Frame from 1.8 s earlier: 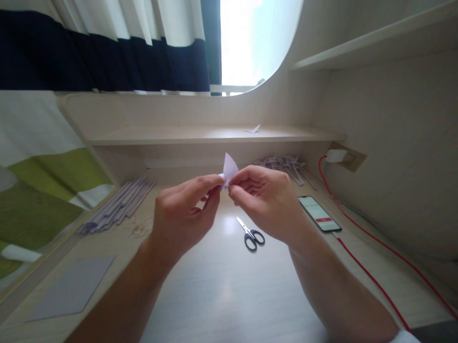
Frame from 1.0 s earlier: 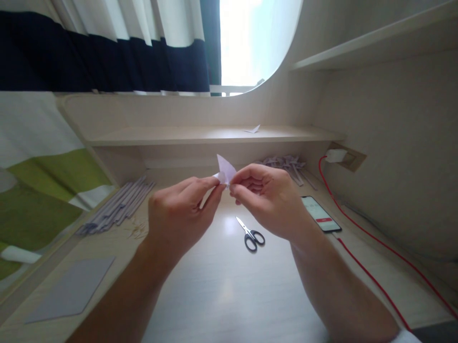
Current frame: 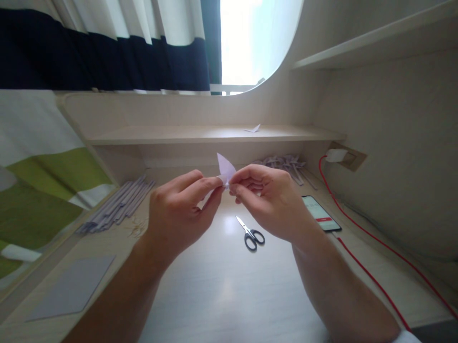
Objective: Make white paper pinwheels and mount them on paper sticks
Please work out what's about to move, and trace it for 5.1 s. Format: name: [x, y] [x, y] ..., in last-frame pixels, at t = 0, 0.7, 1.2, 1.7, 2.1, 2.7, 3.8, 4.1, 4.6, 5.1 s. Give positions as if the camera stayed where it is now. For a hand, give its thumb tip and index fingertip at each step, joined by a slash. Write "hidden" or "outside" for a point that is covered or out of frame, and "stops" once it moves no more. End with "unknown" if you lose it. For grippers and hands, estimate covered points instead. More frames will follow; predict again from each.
right hand: [232, 187]/[227, 188] [235, 184]/[229, 186] [236, 185]/[230, 186] [236, 188]/[231, 188] [236, 186]/[233, 187] [227, 186]/[233, 184] [226, 186]/[225, 183] [228, 185]/[224, 187] [230, 183]/[220, 183] [226, 187]/[219, 181]

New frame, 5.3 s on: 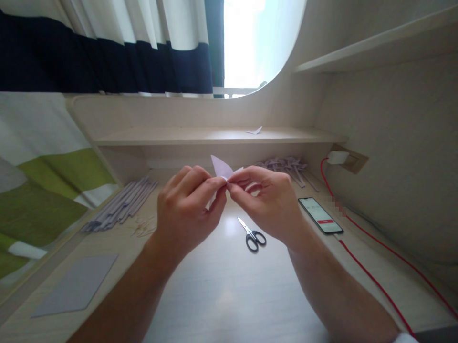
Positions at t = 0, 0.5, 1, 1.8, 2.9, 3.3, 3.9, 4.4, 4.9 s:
white paper pinwheel: [223, 175] [231, 173] [233, 174] [234, 174] [229, 181] [229, 181] [230, 176] [231, 175] [234, 172]
left hand: [224, 188]/[227, 186] [205, 176]/[210, 170] [230, 181]/[233, 177] [232, 180]/[232, 172] [228, 175]/[234, 185] [228, 178]/[234, 183] [229, 180]/[229, 176] [229, 179]/[228, 177] [230, 179]/[231, 171]
right hand: [231, 187]/[224, 184] [237, 178]/[237, 176] [240, 177]/[237, 174] [239, 182]/[230, 178] [240, 188]/[234, 194] [238, 186]/[235, 192] [240, 182]/[234, 184] [241, 182]/[234, 181] [244, 181]/[237, 181]

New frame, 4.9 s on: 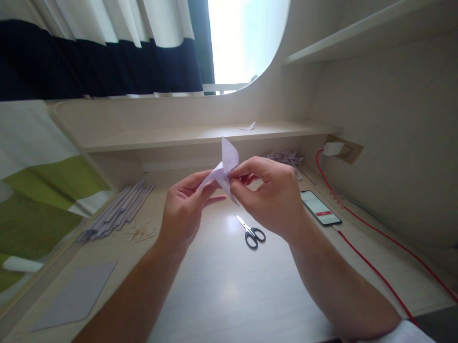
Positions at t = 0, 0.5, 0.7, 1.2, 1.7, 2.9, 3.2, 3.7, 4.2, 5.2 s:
white paper pinwheel: [224, 171] [223, 168] [221, 167] [225, 169] [222, 173] [228, 187] [225, 190] [227, 190] [225, 189] [223, 182]
left hand: [221, 178]/[222, 170] [220, 180]/[218, 169] [217, 178]/[217, 171] [220, 182]/[215, 169] [215, 186]/[209, 173] [216, 192]/[217, 175] [215, 196]/[214, 185] [215, 199]/[215, 186] [217, 194]/[217, 186] [224, 188]/[218, 183]
right hand: [235, 180]/[227, 181] [230, 181]/[225, 179] [228, 183]/[222, 181] [227, 183]/[224, 182] [229, 184]/[223, 183] [227, 190]/[232, 185] [230, 196]/[233, 188] [230, 197]/[233, 189] [227, 191]/[233, 188] [226, 186]/[231, 183]

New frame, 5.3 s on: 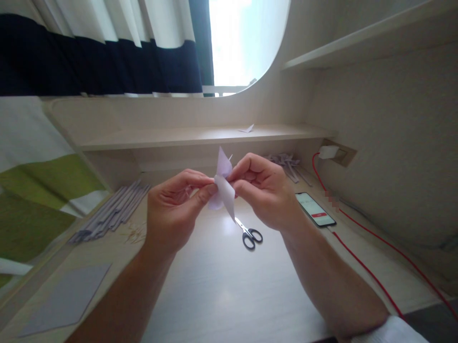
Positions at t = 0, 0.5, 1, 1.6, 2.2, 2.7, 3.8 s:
left hand: [223, 188]/[218, 183] [224, 188]/[219, 182] [223, 188]/[218, 181] [216, 185]/[217, 183] [218, 188]/[216, 184] [219, 190]/[216, 185] [212, 183]/[212, 181]

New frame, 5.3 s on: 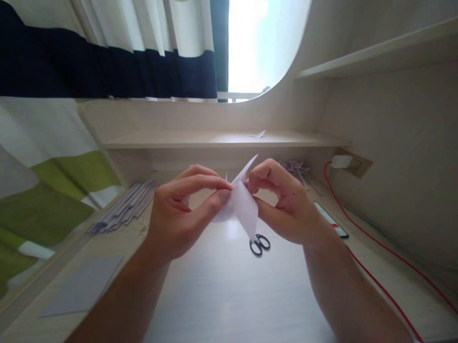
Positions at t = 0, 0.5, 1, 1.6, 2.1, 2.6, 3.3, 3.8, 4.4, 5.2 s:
white paper pinwheel: [240, 197] [240, 196] [237, 194] [235, 186] [236, 186] [236, 187] [235, 186] [234, 186] [234, 186] [235, 189]
right hand: [246, 200]/[253, 194] [249, 198]/[252, 193] [244, 198]/[248, 190] [237, 189]/[244, 183] [239, 184]/[237, 188] [240, 184]/[241, 195] [239, 184]/[243, 199] [239, 185]/[245, 198] [242, 187]/[239, 190] [240, 188]/[238, 192]

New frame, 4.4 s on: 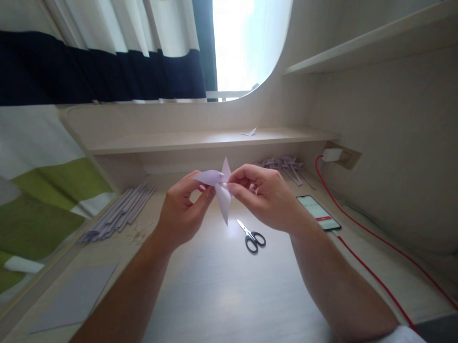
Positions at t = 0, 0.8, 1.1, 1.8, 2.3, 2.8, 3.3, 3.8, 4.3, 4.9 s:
white paper pinwheel: [221, 186] [223, 189] [221, 203] [223, 237] [225, 243] [224, 241] [227, 239] [227, 240] [218, 251] [227, 231]
left hand: [218, 190]/[221, 186] [222, 193]/[223, 189] [221, 210]/[219, 202] [225, 239]/[226, 237] [226, 240]/[225, 245] [222, 238]/[223, 244] [221, 238]/[220, 242] [161, 203]/[163, 203] [133, 202]/[125, 197] [162, 190]/[161, 194]
right hand: [228, 186]/[226, 190] [227, 188]/[225, 192] [229, 203]/[229, 206] [229, 236]/[228, 238] [228, 241]/[225, 245] [226, 242]/[224, 244] [225, 239]/[228, 245] [226, 240]/[228, 247] [217, 250]/[224, 259] [227, 230]/[232, 239]

